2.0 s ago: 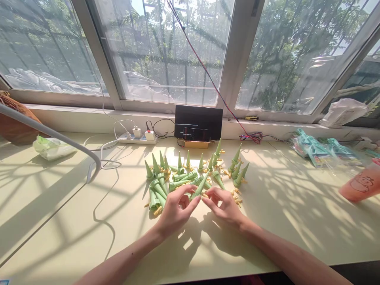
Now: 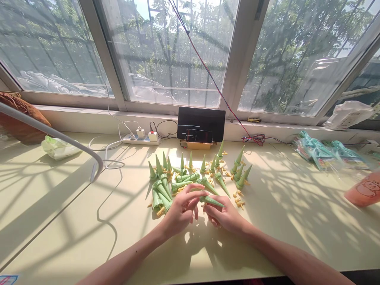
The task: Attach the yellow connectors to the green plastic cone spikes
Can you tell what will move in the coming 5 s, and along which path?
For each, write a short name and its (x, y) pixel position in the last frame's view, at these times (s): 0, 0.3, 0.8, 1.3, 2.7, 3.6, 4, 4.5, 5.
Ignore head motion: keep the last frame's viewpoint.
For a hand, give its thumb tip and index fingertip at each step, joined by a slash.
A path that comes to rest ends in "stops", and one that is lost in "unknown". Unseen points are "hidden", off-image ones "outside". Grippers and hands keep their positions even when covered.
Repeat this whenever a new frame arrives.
green plastic cone spike: (210, 201) (208, 196) (201, 208) (203, 209) (201, 209) stops
left hand: (199, 203)/(210, 199) (199, 193)/(199, 195) (204, 198)/(197, 211) (205, 200)/(196, 211) (206, 198)/(202, 200) (206, 198)/(204, 196) (205, 198)/(205, 196) stops
right hand: (204, 206)/(204, 215) (205, 201)/(209, 208) (207, 208)/(212, 214) (206, 210)/(213, 216) (207, 209)/(215, 215) (205, 206)/(211, 211) (205, 205)/(211, 211) (206, 204)/(214, 210) (208, 206)/(217, 213)

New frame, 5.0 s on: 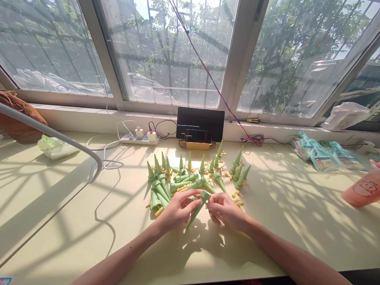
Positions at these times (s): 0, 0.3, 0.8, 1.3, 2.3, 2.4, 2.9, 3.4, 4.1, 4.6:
green plastic cone spike: (199, 207) (199, 206) (200, 205) (200, 202) (197, 200) (197, 200) (197, 200) (198, 201) (200, 200) (203, 193)
left hand: (202, 200)/(206, 195) (202, 201)/(205, 194) (202, 201)/(206, 193) (204, 201)/(204, 194) (202, 196)/(200, 191) (202, 196)/(200, 191) (202, 198)/(201, 192) (202, 199)/(202, 191) (202, 201)/(204, 191) (200, 195)/(200, 188)
right hand: (206, 206)/(215, 213) (206, 206)/(217, 214) (207, 206)/(216, 215) (207, 200)/(215, 209) (206, 203)/(207, 203) (206, 202)/(208, 205) (204, 202)/(208, 206) (206, 199)/(210, 206) (208, 198)/(210, 206) (209, 191)/(211, 201)

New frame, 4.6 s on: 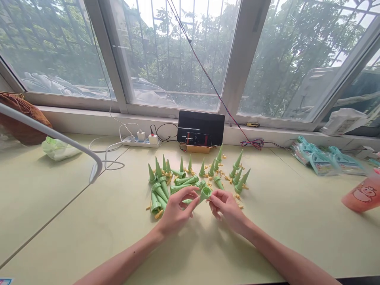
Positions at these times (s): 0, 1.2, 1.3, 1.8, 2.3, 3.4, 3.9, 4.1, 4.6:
green plastic cone spike: (203, 196) (201, 207) (201, 205) (201, 203) (202, 202) (204, 200) (203, 207) (201, 206) (202, 210)
left hand: (200, 198)/(201, 191) (203, 200)/(199, 216) (202, 200)/(198, 217) (204, 205)/(199, 213) (204, 206)/(198, 207) (199, 191)/(202, 223) (203, 200)/(206, 232) (203, 199)/(208, 227) (204, 200)/(206, 222)
right hand: (209, 194)/(211, 205) (208, 202)/(208, 210) (208, 202)/(208, 210) (207, 201)/(210, 211) (207, 200)/(211, 212) (213, 196)/(211, 202) (210, 202)/(209, 207) stops

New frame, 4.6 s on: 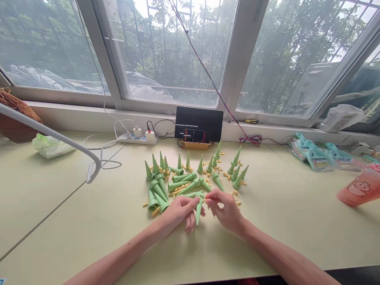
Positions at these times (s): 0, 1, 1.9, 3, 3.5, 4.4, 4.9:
green plastic cone spike: (199, 207) (201, 210) (201, 207) (203, 205) (204, 209) (202, 199) (201, 198)
left hand: (202, 197)/(204, 218) (203, 211)/(190, 216) (204, 209)/(190, 216) (202, 209)/(206, 205) (195, 208)/(207, 203) (201, 201)/(199, 206) (201, 204)/(200, 203)

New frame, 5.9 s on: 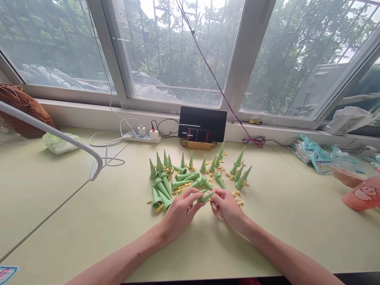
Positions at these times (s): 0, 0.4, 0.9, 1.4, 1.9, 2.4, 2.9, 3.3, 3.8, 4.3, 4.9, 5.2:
left hand: (202, 201)/(206, 199) (202, 200)/(207, 197) (201, 199)/(205, 201) (203, 202)/(203, 207) (205, 202)/(200, 208) (206, 202)/(198, 205) (205, 201)/(198, 211) (206, 203)/(203, 211) (204, 199)/(197, 206) (205, 199)/(197, 209) (207, 201)/(201, 206) (204, 202)/(205, 203)
right hand: (207, 192)/(210, 201) (208, 190)/(209, 202) (206, 195)/(210, 203) (205, 197)/(210, 205) (205, 197)/(210, 205) (206, 200)/(211, 205) (207, 202)/(211, 208) (210, 205)/(205, 210) (207, 201)/(204, 202) (207, 199)/(207, 206) (207, 199)/(209, 208) (207, 196)/(210, 206)

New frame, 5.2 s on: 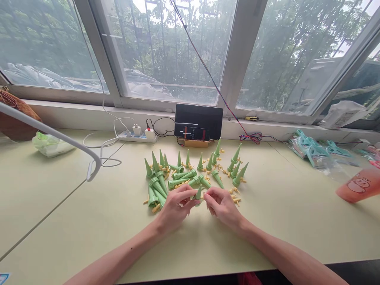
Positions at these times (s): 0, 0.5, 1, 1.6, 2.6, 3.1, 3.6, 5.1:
left hand: (201, 200)/(202, 201) (196, 202)/(205, 197) (196, 200)/(206, 194) (198, 199)/(205, 196) (202, 200)/(202, 204) (203, 200)/(197, 204) (203, 199)/(199, 207) (203, 202)/(200, 206)
right hand: (204, 194)/(206, 204) (202, 195)/(208, 202) (203, 192)/(206, 205) (203, 194)/(209, 211) (203, 196)/(211, 211) (204, 197)/(210, 210) (205, 199)/(214, 209) (206, 202)/(216, 210)

